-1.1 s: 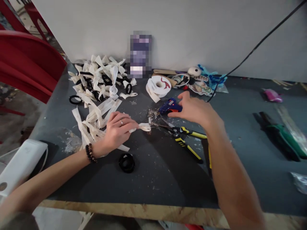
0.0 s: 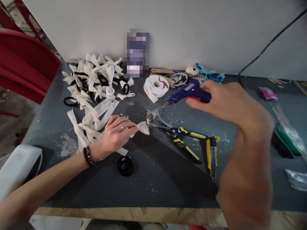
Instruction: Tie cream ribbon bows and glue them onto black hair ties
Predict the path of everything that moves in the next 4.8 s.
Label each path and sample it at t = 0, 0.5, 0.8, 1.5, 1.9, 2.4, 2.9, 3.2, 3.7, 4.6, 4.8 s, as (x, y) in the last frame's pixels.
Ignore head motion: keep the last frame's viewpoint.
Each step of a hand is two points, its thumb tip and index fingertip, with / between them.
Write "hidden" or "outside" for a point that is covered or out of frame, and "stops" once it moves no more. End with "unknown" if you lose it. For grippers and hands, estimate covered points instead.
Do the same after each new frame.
blue hot glue gun: (189, 91) (199, 80) (172, 95) (171, 96) (161, 104) (158, 105) (157, 106) (157, 107) (156, 107) (175, 100) (167, 101)
left hand: (128, 128)/(139, 131) (131, 130)/(140, 133) (130, 128)/(140, 132) (129, 129)/(139, 133) (129, 129)/(138, 133) (130, 127)/(135, 133) (129, 128)/(136, 133) (128, 128)/(136, 133) (128, 128)/(136, 133) stops
right hand: (187, 100)/(197, 91) (191, 94)/(204, 87) (173, 102)/(178, 96) (172, 104)/(176, 97) (164, 110)/(168, 106) (163, 109)/(166, 108) (163, 110)/(163, 106) (163, 110)/(163, 107) (162, 110)/(163, 108) (173, 105)/(184, 101) (168, 108)/(173, 102)

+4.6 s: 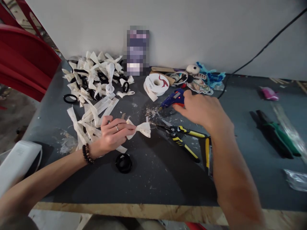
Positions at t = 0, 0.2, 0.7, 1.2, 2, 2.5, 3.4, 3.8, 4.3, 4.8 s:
cream ribbon bow: (138, 128) (139, 130) (139, 130) (139, 129) (138, 128) (139, 128) (139, 128) (138, 128) (116, 100) (125, 112)
blue hot glue gun: (175, 98) (165, 99) (151, 105) (151, 103) (162, 98) (164, 98) (163, 106) (164, 107) (158, 106) (158, 106)
left hand: (130, 128)/(134, 134) (130, 127)/(135, 133) (129, 126)/(135, 133) (131, 127)/(135, 133) (129, 127)/(135, 133) (128, 127)/(135, 133) (127, 127)/(135, 133) (125, 127)/(135, 133) (120, 104)/(111, 110) (125, 115)/(117, 116)
right hand: (173, 103)/(184, 100) (168, 107)/(172, 101) (163, 107)/(161, 106) (164, 104)/(161, 101) (176, 96)/(169, 100) (166, 106)/(172, 105) (164, 110)/(177, 110) (166, 113)/(179, 111) (162, 105)/(168, 110) (115, 146)/(121, 144)

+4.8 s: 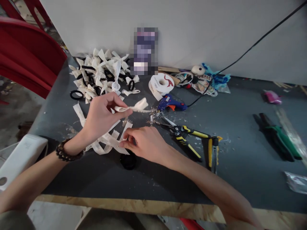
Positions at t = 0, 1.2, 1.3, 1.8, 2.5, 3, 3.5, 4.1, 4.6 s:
cream ribbon bow: (133, 109) (129, 119) (129, 118) (133, 124) (141, 142) (143, 141) (144, 143) stops
black hair tie: (128, 159) (148, 146) (141, 140) (154, 128) (152, 131) (151, 132) (153, 134) (150, 135) (150, 134)
black hair tie: (129, 162) (134, 142) (131, 135) (131, 134) hidden hidden hidden hidden hidden
left hand: (133, 112)/(125, 112) (110, 118)/(122, 120) (110, 118)/(121, 120) (118, 118)/(123, 127) (127, 127)/(134, 139) (130, 126)/(135, 142) (133, 127)/(136, 143) (133, 129)/(135, 145) (135, 130)/(138, 140)
right hand: (121, 142)/(126, 141) (137, 143)/(138, 148) (137, 145)/(136, 148) (140, 138)/(142, 136) (147, 136)/(146, 130) (148, 137)/(143, 129) (147, 140)/(142, 131) (142, 142)/(140, 131) (142, 139)/(145, 133)

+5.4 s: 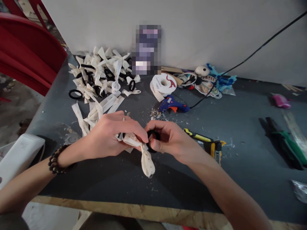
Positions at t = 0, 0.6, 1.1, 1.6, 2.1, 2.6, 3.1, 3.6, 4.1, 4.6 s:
cream ribbon bow: (144, 150) (143, 154) (142, 150) (140, 150) (138, 148) (138, 147) (137, 144) (143, 129) (142, 123) (144, 125)
black hair tie: (153, 141) (152, 142) (153, 139) (153, 138) (151, 137) (150, 136) (150, 135) (143, 122) hidden hidden
left hand: (141, 139)/(145, 144) (141, 146)/(143, 155) (140, 143)/(143, 151) (138, 141)/(140, 150) (133, 140)/(135, 146) (133, 140)/(135, 144) (133, 138)/(135, 142) (145, 129)/(147, 122) (144, 124)/(141, 122) (143, 127)/(142, 127)
right hand: (147, 150)/(145, 141) (143, 157)/(141, 146) (140, 152)/(146, 144) (137, 150)/(144, 145) (136, 148)/(145, 145) (136, 148)/(145, 145) (134, 144)/(143, 142) (147, 119)/(144, 120) (145, 123)/(144, 120) (145, 127)/(141, 114)

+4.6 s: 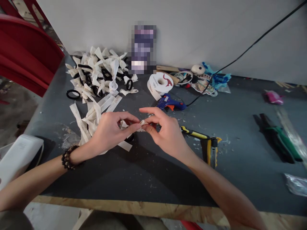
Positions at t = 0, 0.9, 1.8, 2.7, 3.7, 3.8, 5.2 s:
cream ribbon bow: (141, 123) (137, 128) (137, 123) (139, 124) (136, 126) (137, 125) (133, 136)
left hand: (140, 126)/(140, 126) (137, 124)/(136, 123) (139, 124)/(140, 124) (143, 127)/(135, 128) (140, 129)/(137, 120) stops
right hand: (143, 125)/(139, 113) (141, 124)/(141, 114) (144, 122)/(144, 113) (143, 123)/(145, 113) (140, 126)/(142, 115) (140, 126)/(141, 116) (135, 129)/(136, 116)

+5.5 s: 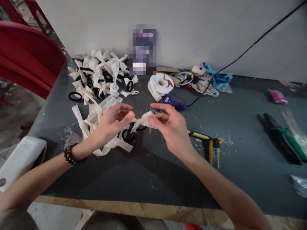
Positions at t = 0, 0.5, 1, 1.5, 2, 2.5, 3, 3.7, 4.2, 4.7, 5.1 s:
cream ribbon bow: (141, 121) (141, 125) (140, 133) (139, 130) (138, 131) (139, 129) (139, 131) (139, 133) (137, 139) (136, 129) (143, 125)
left hand: (136, 114)/(134, 111) (137, 118)/(135, 120) (142, 129)/(142, 114) (140, 127)/(136, 110) (139, 127)/(140, 111) (138, 128)/(136, 111) (139, 129)/(137, 112) (139, 133)/(139, 115) (143, 129)/(142, 115) (137, 117)/(138, 113) (139, 124)/(136, 119)
right hand: (148, 116)/(150, 106) (147, 118)/(144, 117) (138, 129)/(139, 134) (139, 127)/(140, 130) (138, 129)/(140, 130) (139, 127)/(141, 129) (137, 130)/(142, 132) (137, 128)/(139, 130) (136, 127)/(138, 130) (137, 127)/(138, 134) (139, 127)/(141, 128)

